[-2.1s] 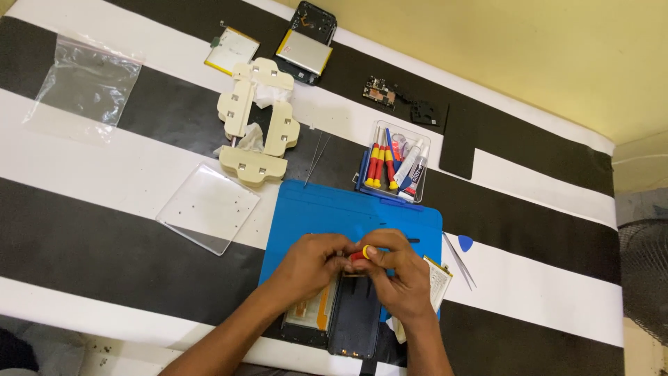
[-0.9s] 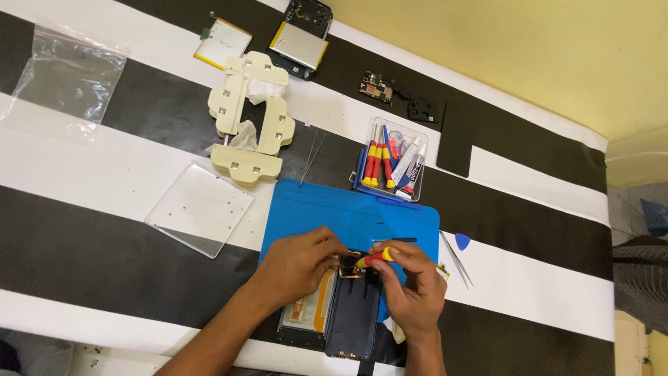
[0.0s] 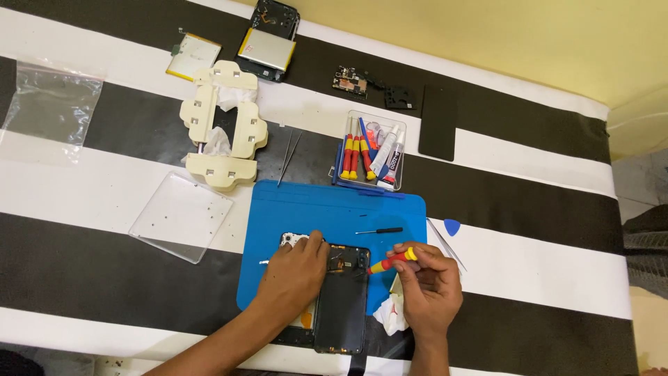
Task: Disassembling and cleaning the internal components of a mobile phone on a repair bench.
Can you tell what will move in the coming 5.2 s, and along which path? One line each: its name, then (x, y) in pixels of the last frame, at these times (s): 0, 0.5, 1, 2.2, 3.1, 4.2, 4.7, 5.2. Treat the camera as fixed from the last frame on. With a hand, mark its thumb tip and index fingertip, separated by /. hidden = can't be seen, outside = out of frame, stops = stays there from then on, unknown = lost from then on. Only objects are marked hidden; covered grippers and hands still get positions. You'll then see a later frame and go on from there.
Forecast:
red and yellow screwdriver: (388, 263) (382, 265) (330, 259) (374, 244) (330, 216) stops
metal tweezers: (447, 245) (447, 245) (447, 245) hidden (347, 262) (345, 260) (354, 250) (347, 253)
left hand: (316, 255)/(320, 253) (303, 250)/(311, 244) (311, 257)/(312, 252) (310, 259)/(313, 251) (303, 254)/(307, 247) stops
right hand: (397, 264)/(413, 255) (390, 266)/(406, 258) (359, 264)/(375, 266) (414, 237)/(428, 232) (333, 265)/(335, 255) (331, 263)/(335, 254) (344, 253)/(350, 247) (336, 259)/(341, 250)

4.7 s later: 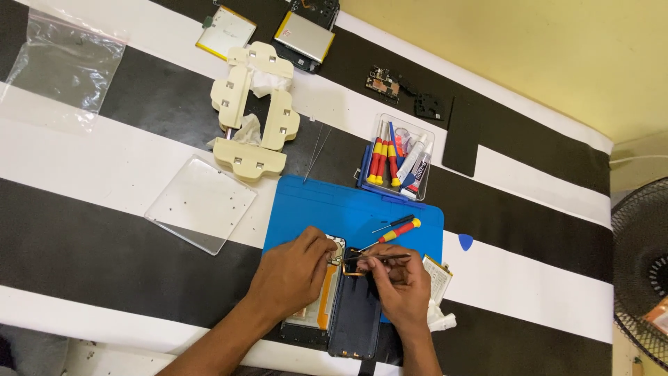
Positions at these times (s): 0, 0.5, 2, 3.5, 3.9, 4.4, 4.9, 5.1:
red and yellow screwdriver: (395, 233) (395, 233) (395, 233) (397, 201) (385, 191) (385, 193) (387, 241) (383, 239)
metal tweezers: (380, 257) (372, 259) (406, 233) (305, 232) (307, 229) stops
left hand: (328, 256)/(333, 248) (328, 256)/(333, 248) (337, 260)/(340, 243) (316, 240)/(320, 236) (318, 239)/(322, 238) (318, 239)/(321, 238) (321, 243)/(323, 243) (322, 244)/(322, 245)
right hand: (372, 260)/(379, 254) (363, 265)/(370, 256) (386, 240)/(392, 232) (395, 206)/(411, 177) (383, 197)/(399, 170) (385, 200)/(402, 173) (394, 240)/(408, 217) (390, 238)/(403, 217)

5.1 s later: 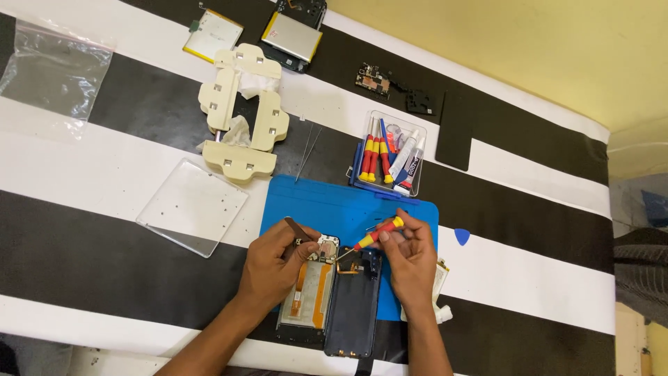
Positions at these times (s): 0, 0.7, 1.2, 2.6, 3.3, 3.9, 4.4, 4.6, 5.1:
metal tweezers: (301, 232) (302, 232) (303, 232) (304, 234) (312, 247) (323, 255) (325, 256) (325, 255) (320, 250)
left hand: (314, 243)/(315, 244) (315, 244)/(313, 248) (315, 244)/(317, 245) (315, 245)/(317, 246) (322, 255)/(325, 251) (331, 263)/(336, 254) (330, 264)/(337, 258) (332, 265)/(337, 258) (328, 259)/(332, 258)

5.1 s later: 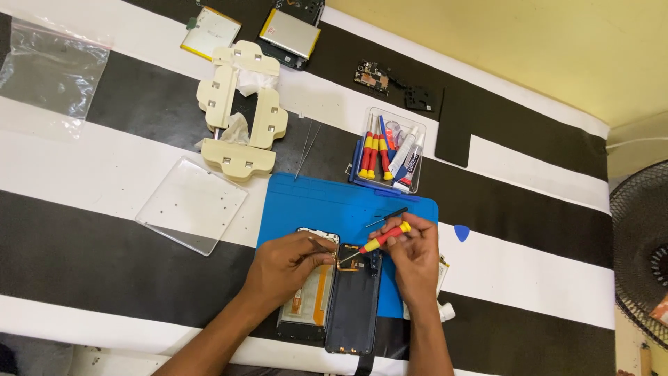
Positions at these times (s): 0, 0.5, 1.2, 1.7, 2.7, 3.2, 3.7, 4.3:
red and yellow screwdriver: (379, 241) (384, 247) (377, 221) stops
metal tweezers: (320, 247) (308, 236) (302, 232) (301, 232) (299, 226) (300, 228) (311, 226) (321, 251)
left hand: (329, 256)/(332, 255) (319, 247)/(323, 247) (316, 244)/(320, 241) (316, 244)/(321, 240) (316, 238)/(319, 232) (316, 240)/(320, 236) (322, 246)/(323, 238) (331, 257)/(332, 245)
right hand: (390, 237)/(402, 220) (395, 250)/(409, 231) (376, 263)/(376, 255) (337, 264)/(337, 263) (313, 292)/(317, 285) (342, 267)/(344, 264) (343, 260)/(344, 260) (355, 252)/(350, 259)

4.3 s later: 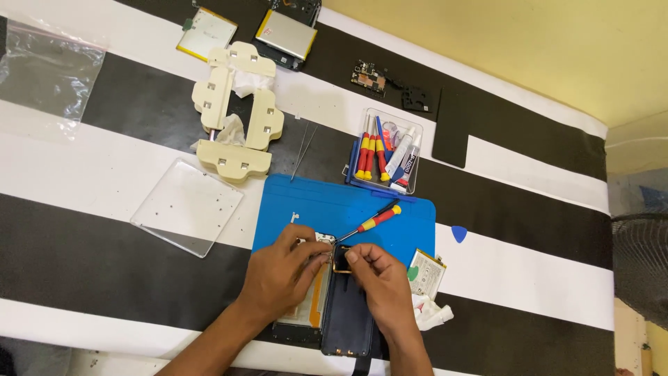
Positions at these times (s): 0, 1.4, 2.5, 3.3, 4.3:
red and yellow screwdriver: (374, 221) (374, 221) (417, 236) (425, 280) (415, 275)
metal tweezers: (316, 252) (311, 247) (340, 237) stops
left hand: (326, 257)/(327, 246) (314, 261)/(313, 256) (329, 275)/(330, 268) (326, 269)/(327, 276) (329, 270)/(334, 279)
right hand: (351, 253)/(345, 259) (395, 230)/(392, 230) (423, 235)/(428, 232) (431, 288)/(466, 270) (419, 285)/(457, 270)

